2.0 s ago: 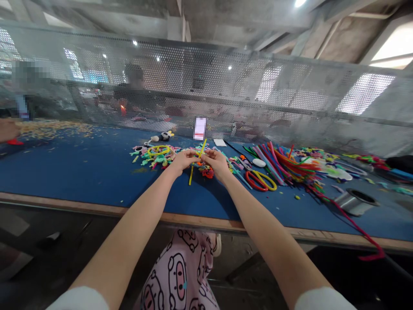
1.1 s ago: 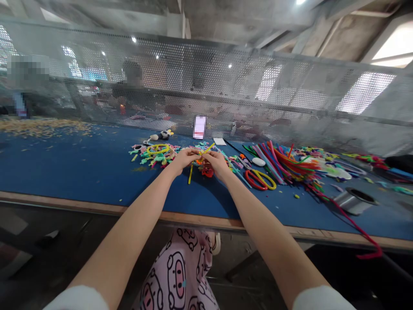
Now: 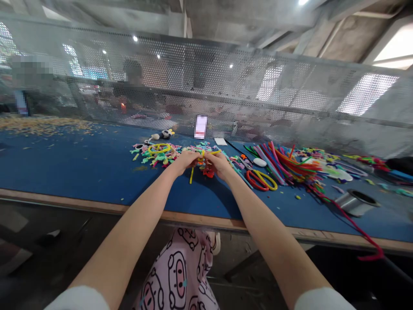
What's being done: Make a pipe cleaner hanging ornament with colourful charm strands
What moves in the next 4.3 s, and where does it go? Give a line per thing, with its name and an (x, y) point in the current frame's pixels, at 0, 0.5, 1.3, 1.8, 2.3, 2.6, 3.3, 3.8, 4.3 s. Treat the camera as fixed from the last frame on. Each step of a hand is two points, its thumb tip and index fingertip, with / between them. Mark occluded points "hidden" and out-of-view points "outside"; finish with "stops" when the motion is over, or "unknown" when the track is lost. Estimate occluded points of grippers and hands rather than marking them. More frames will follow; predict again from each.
left hand: (203, 157)/(200, 159) (203, 155)/(202, 155) (203, 157)/(203, 161) (203, 150)/(202, 157) (202, 154)/(201, 151) (202, 158)/(199, 152) (200, 160)/(202, 158) (202, 154)/(203, 151) (203, 155)/(204, 153)
right hand: (202, 155)/(206, 159) (204, 154)/(207, 159) (203, 154)/(208, 160) (204, 156)/(203, 156) (204, 156)/(201, 154) (206, 152)/(203, 151) (206, 156)/(201, 157) (205, 151)/(203, 150) (205, 152)/(203, 152)

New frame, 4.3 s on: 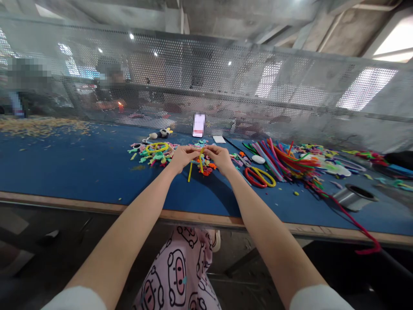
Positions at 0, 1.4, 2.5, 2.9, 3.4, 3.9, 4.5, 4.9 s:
right hand: (203, 150)/(201, 150) (201, 152)/(201, 154) (201, 157)/(203, 157) (200, 158)/(202, 159) (201, 160)/(203, 160) (201, 159)/(208, 161) (202, 159)/(205, 161) (202, 157)/(206, 158)

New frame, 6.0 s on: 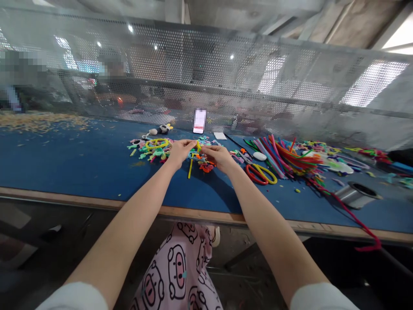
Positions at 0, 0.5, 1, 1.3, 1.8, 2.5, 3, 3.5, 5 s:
left hand: (196, 142)/(197, 144) (201, 146)/(202, 147) (202, 151)/(203, 152) (201, 150)/(202, 149) (202, 149)/(201, 146) (203, 149)/(199, 141) (201, 148)/(197, 141) (197, 144)/(194, 140) (201, 152)/(202, 154)

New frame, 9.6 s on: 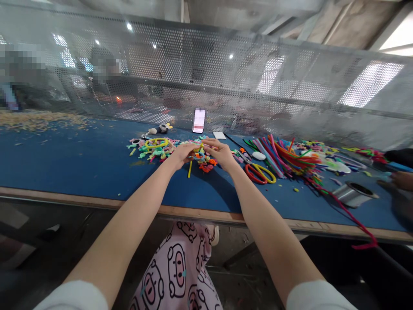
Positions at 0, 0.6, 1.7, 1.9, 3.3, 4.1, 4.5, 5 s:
left hand: (200, 147)/(198, 149) (199, 149)/(197, 152) (201, 146)/(198, 138) (200, 143)/(197, 139) (199, 148)/(199, 150) (202, 148)/(202, 150) (201, 149)/(201, 151) (202, 151)/(204, 149)
right hand: (202, 148)/(201, 143) (199, 153)/(196, 146) (204, 146)/(203, 147) (201, 147)/(202, 150) (200, 148)/(203, 153) (201, 148)/(201, 149) (200, 150)/(201, 150) (203, 147)/(206, 152)

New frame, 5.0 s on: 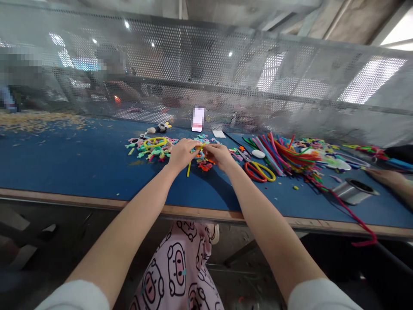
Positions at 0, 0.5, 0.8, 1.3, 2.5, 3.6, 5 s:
right hand: (202, 146)/(205, 150) (201, 150)/(202, 151) (199, 150)/(201, 151) (201, 148)/(199, 144) (199, 149)/(198, 145) (200, 147)/(201, 144) (200, 147)/(201, 148)

